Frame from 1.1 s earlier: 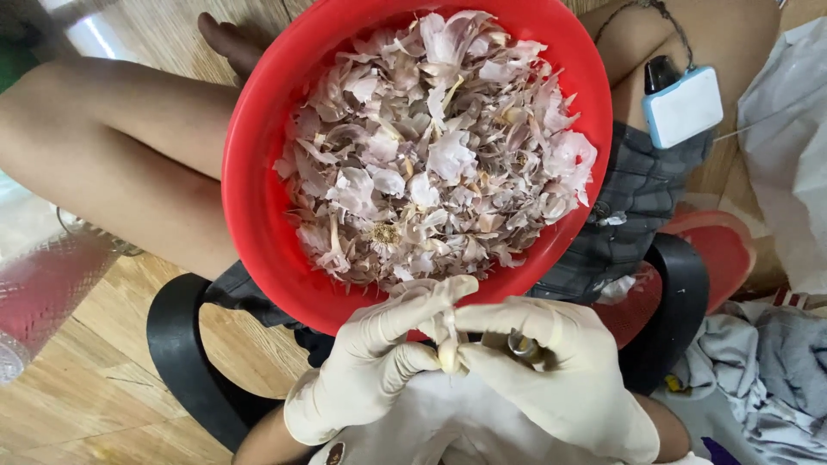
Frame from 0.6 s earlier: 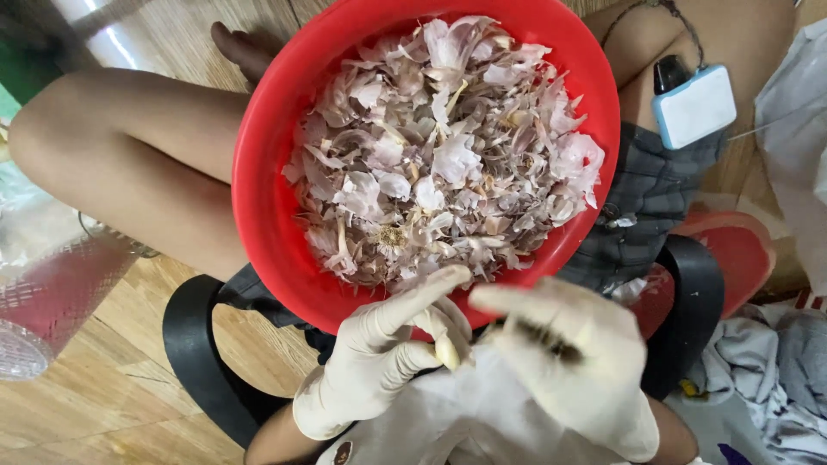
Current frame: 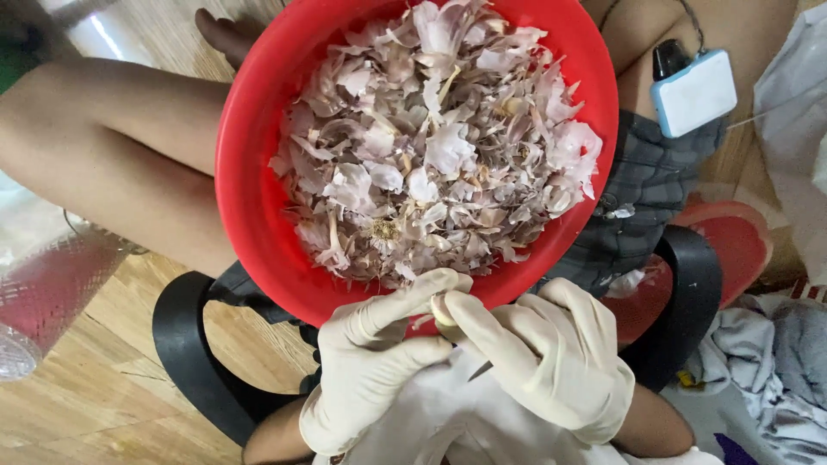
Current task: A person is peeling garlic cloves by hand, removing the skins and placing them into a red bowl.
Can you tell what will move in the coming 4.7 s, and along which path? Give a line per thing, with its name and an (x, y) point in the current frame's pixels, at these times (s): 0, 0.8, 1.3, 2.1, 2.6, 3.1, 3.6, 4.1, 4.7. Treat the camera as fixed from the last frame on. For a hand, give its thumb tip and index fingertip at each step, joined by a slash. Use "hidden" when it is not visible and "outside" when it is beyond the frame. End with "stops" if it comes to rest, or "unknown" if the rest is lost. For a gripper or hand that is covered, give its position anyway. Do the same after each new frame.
garlic clove: (442, 310) (432, 330) (435, 327) (434, 325) (436, 330) (440, 336) (443, 334) (440, 338) (442, 341)
small knife: (486, 367) (467, 346) (468, 342) stops
left hand: (446, 360)/(440, 285) (432, 338)/(438, 292) (430, 332)/(435, 288) (429, 333)/(435, 289) (433, 338)/(436, 299) (439, 344)/(437, 303) (443, 343)/(437, 306) (441, 346)/(442, 309) (448, 348)/(452, 319)
right hand: (460, 321)/(455, 288) (471, 360)/(451, 285) (471, 358)/(449, 281) (474, 359)/(450, 282) (475, 361)/(449, 280) (476, 360)/(455, 279) (472, 352)/(458, 270) (469, 354)/(460, 275) (471, 357)/(465, 273)

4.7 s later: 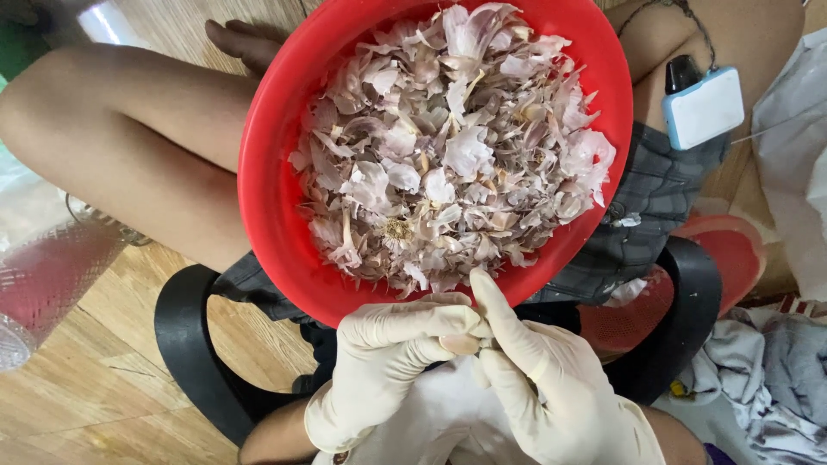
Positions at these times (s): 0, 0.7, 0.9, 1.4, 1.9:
garlic clove: (459, 344) (462, 350) (463, 352) (465, 357) (465, 362)
small knife: (491, 345) (492, 361) (493, 363) (502, 365) (506, 374)
left hand: (464, 351)/(470, 322) (463, 342)/(462, 336) (463, 343)/(463, 335) (471, 365)/(469, 336) (465, 370)/(482, 345)
right hand: (486, 361)/(485, 278) (465, 380)/(478, 277) (466, 382)/(478, 279) (480, 384)/(486, 283) (481, 390)/(497, 288)

